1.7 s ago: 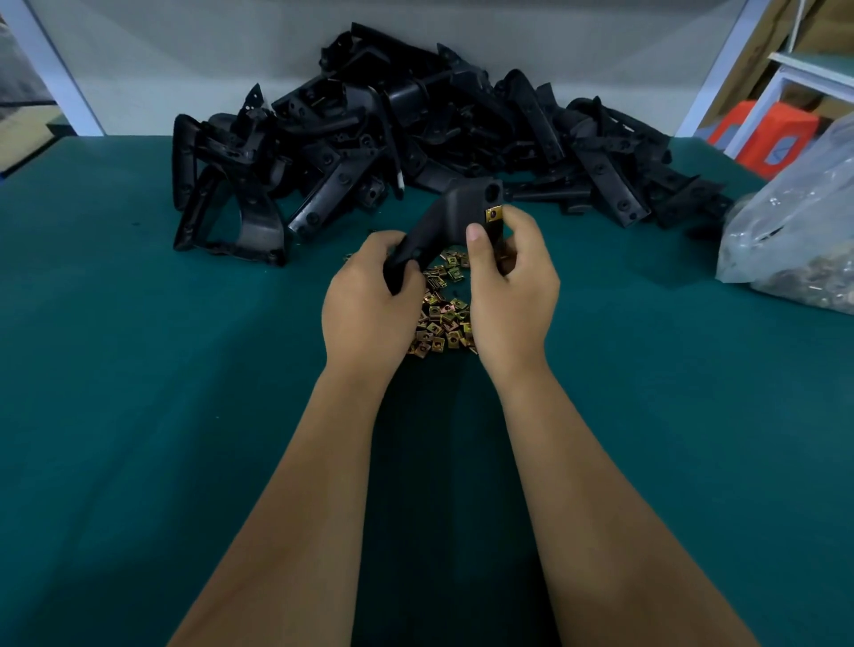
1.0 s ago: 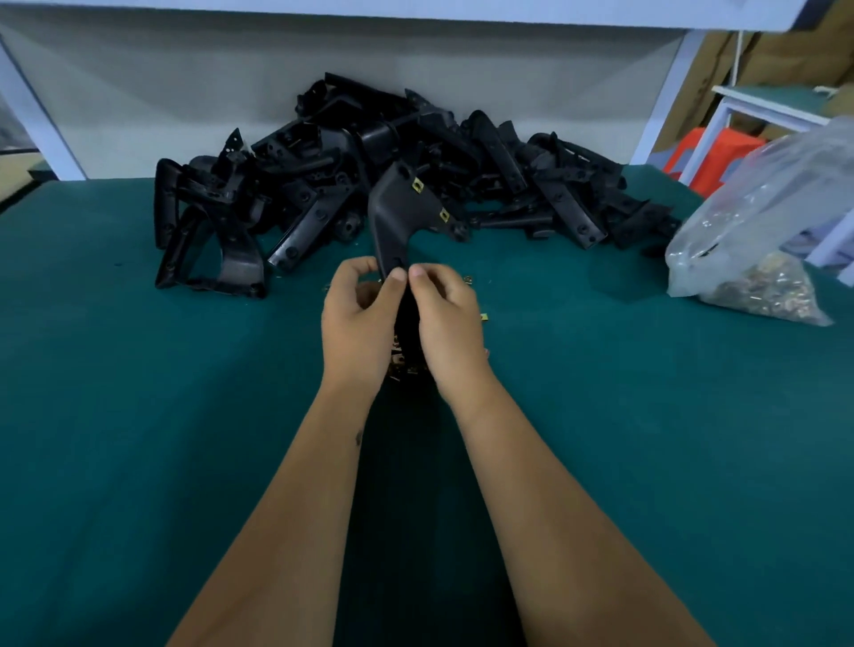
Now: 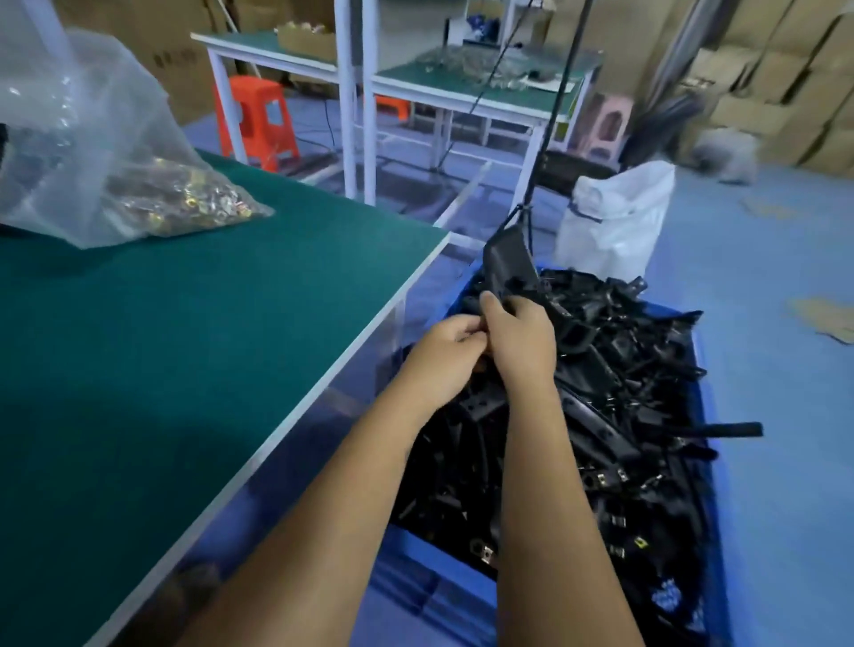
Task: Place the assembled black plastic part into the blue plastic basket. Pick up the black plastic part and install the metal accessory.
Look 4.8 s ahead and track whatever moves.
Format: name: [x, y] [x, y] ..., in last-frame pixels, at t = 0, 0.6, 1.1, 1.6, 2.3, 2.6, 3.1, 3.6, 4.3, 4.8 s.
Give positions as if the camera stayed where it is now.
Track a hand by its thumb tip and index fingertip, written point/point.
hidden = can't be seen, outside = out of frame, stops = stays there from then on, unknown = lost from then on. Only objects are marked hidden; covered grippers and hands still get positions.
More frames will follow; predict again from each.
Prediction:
left hand: [481, 332]/[500, 326] [452, 346]/[474, 348] outside outside outside outside outside outside outside outside
right hand: [486, 294]/[494, 329] [503, 307]/[508, 298] outside outside outside outside outside outside outside outside

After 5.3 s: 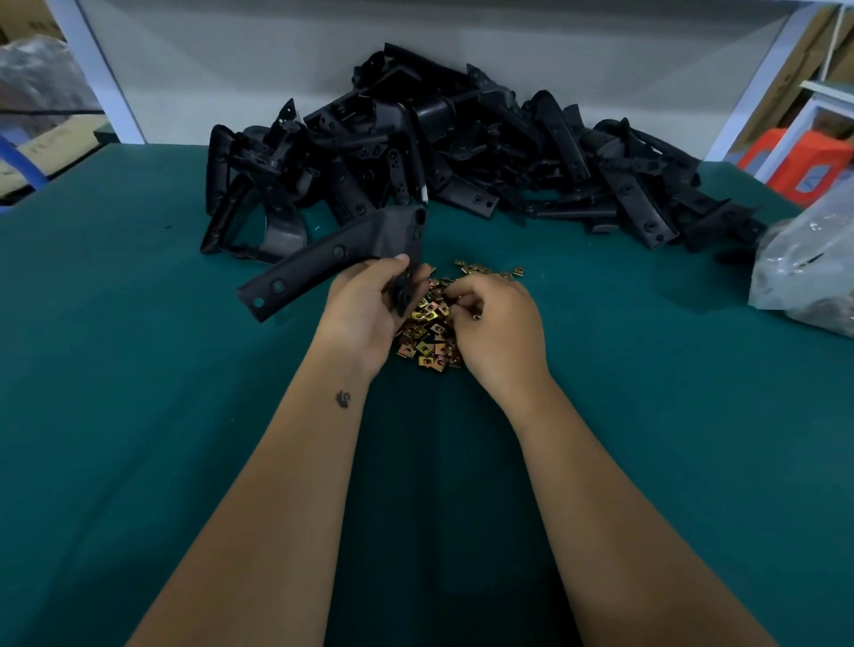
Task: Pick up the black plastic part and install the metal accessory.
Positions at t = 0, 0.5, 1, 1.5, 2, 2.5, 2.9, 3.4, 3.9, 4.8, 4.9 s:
black angled plastic part: [363, 241] [390, 247] [392, 246] [402, 249] [416, 247] [418, 243] [423, 239] [424, 245] [425, 248] [359, 244] [364, 242]
small brass metal clip: hidden [484, 262] [471, 266] [480, 251] [490, 249] [492, 254] hidden hidden hidden [411, 222] [415, 221]
left hand: [406, 261]/[407, 259] [438, 263]/[439, 256] [453, 274]/[420, 259] [437, 261]/[450, 266] [450, 263]/[463, 258] [457, 269]/[458, 255] [463, 279]/[450, 280] [462, 284]/[458, 292] [465, 285]/[467, 297] [399, 264]/[396, 258] [401, 264]/[395, 259]
right hand: [458, 306]/[443, 292] [485, 268]/[488, 253] [478, 271]/[479, 258] [482, 262]/[486, 250] [488, 262]/[490, 250] [489, 261]/[485, 253] [471, 257]/[478, 249] [472, 257]/[475, 253] [479, 250]/[479, 262] [444, 318]/[437, 311] [445, 315]/[440, 306]

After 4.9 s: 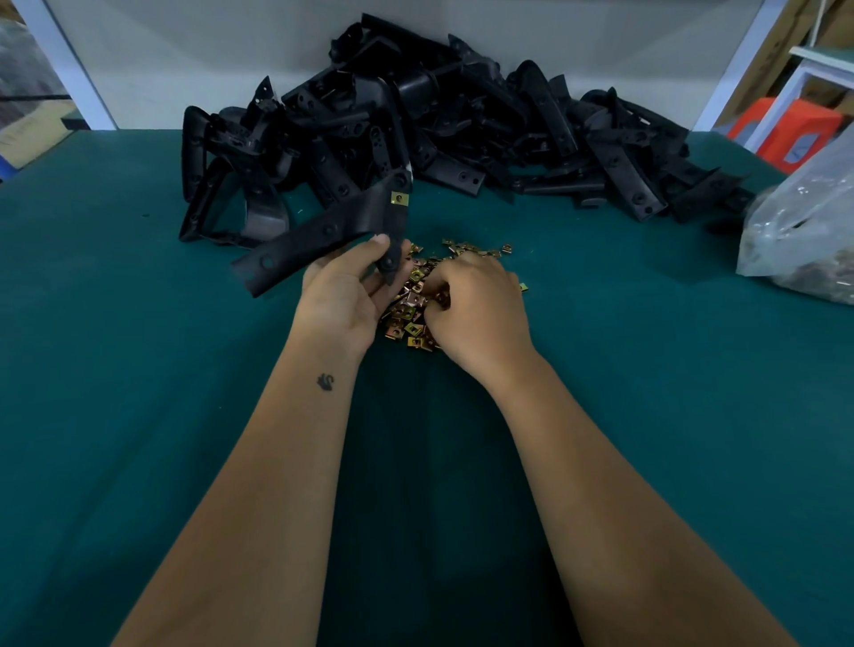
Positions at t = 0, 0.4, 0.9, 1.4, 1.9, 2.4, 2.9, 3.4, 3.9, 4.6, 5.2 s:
black angled plastic part: [347, 223] [373, 213] [379, 209] [384, 208] [387, 203] [393, 199] [395, 199] [412, 197] [417, 198] [386, 194] [397, 197]
small brass metal clip: [399, 199] [428, 190] [431, 186] [438, 186] [442, 190] [463, 198] [469, 200] [486, 192] [495, 191] [426, 161] [453, 171]
small brass metal clip: hidden [441, 247] [447, 239] [448, 235] [455, 231] [468, 232] hidden hidden hidden [440, 217] [459, 226]
left hand: [386, 244]/[381, 240] [409, 240]/[404, 227] [416, 237]/[416, 226] [420, 237]/[420, 225] [428, 248]/[419, 223] [444, 256]/[428, 231] [445, 259]/[426, 232] [454, 261]/[442, 229] [428, 231]/[430, 221] [381, 219]/[414, 215] [394, 221]/[418, 225]
right hand: [433, 295]/[428, 286] [450, 248]/[444, 232] [453, 246]/[446, 234] [447, 248]/[451, 236] [451, 240]/[452, 233] [432, 233]/[461, 229] [434, 230]/[457, 237] [451, 224]/[456, 236] [465, 224]/[470, 233] [413, 225]/[448, 237] [441, 223]/[461, 239]

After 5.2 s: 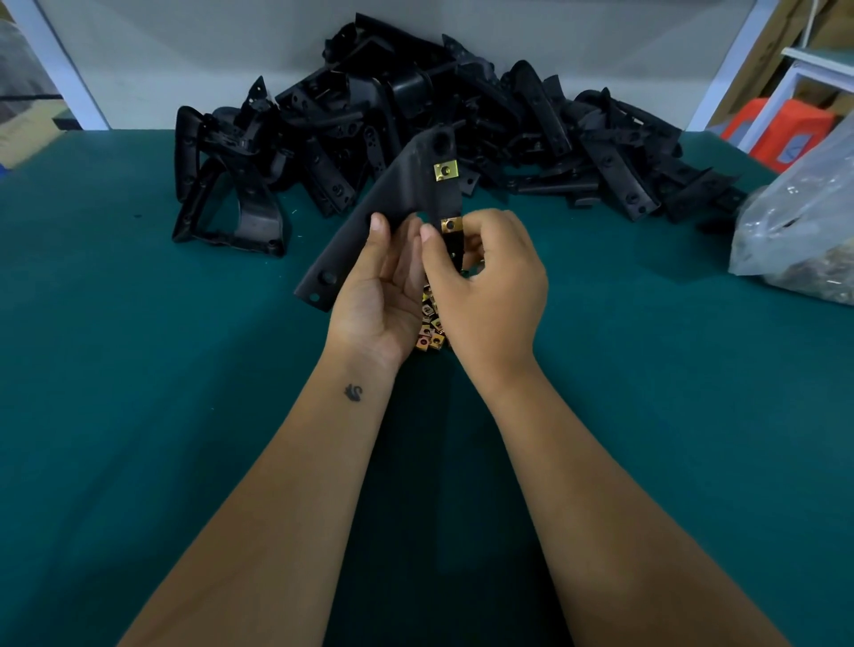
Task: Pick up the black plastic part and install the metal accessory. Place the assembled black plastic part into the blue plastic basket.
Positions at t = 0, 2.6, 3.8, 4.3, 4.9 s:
black angled plastic part: [260, 215] [260, 215] [260, 215] [260, 215] [370, 198]
left hand: [387, 221]/[412, 225] outside [286, 242]/[294, 209] [320, 247]/[308, 210] [356, 227]/[354, 212]
right hand: [434, 223]/[454, 239] outside [462, 252]/[441, 253] [459, 258]/[437, 256] [455, 238]/[456, 201]

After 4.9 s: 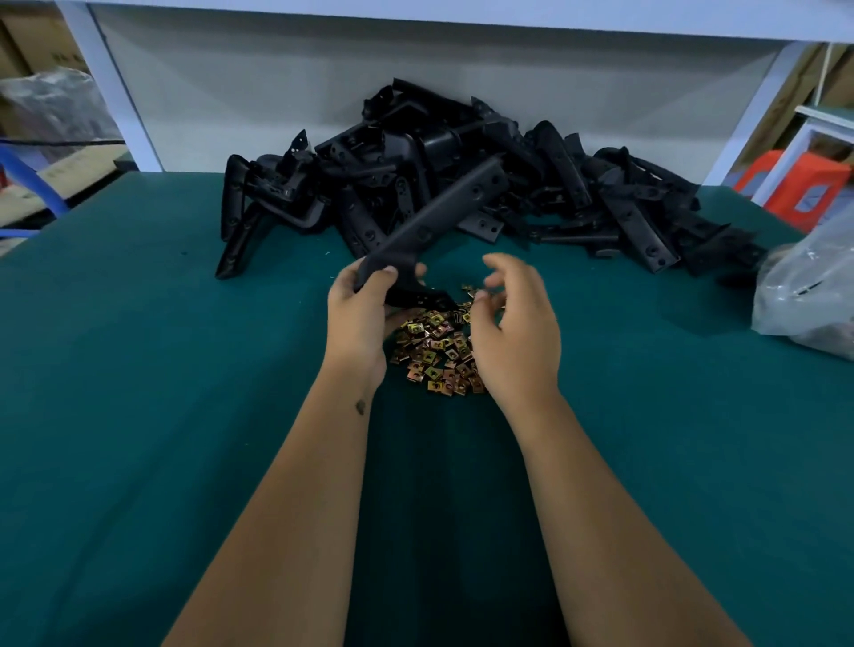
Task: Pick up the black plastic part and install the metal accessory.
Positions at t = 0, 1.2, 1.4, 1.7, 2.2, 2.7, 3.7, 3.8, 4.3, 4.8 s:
black angled plastic part: [403, 248] [375, 260] [382, 262] [400, 268] [416, 274] [426, 271] stops
small brass metal clip: hidden hidden [473, 303] [485, 278] [493, 266] [498, 269] [491, 272] stops
left hand: [389, 273]/[387, 260] [415, 273]/[392, 280] [420, 270]/[406, 270] [436, 274]/[429, 271] [452, 291]/[447, 276] [457, 296]/[451, 272] [465, 282]/[454, 261] [462, 283]/[452, 257] [461, 281]/[454, 268] [460, 281]/[452, 270]
right hand: [483, 288]/[484, 254] [467, 322]/[470, 316] [473, 303]/[471, 302] [481, 287]/[489, 267] [490, 280]/[491, 263] [500, 279]/[495, 271] [488, 274]/[481, 270] stops

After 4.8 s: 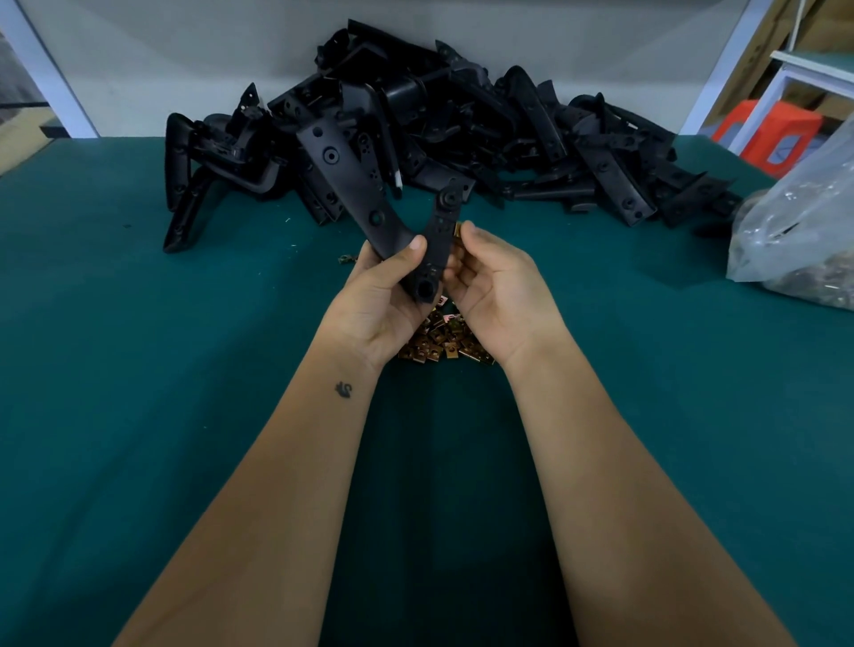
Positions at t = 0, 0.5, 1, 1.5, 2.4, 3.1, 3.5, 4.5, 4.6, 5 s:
small brass metal clip: [458, 229] hidden hidden hidden hidden hidden hidden [431, 212] [446, 217] [453, 225]
left hand: [427, 241]/[418, 228] [428, 241]/[420, 225] [435, 244]/[423, 218] [435, 244]/[419, 217] [442, 250]/[426, 221] [436, 253]/[424, 228] [435, 245]/[423, 225] [418, 234]/[419, 220] [428, 244]/[425, 227] [438, 254]/[441, 227]
right hand: [458, 232]/[445, 227] [453, 233]/[444, 232] [455, 231]/[442, 232] [452, 230]/[442, 233] [456, 243]/[457, 242] [450, 248]/[452, 260] [444, 237]/[448, 251] [450, 210]/[441, 243] [426, 218]/[428, 242] [433, 214]/[440, 253]

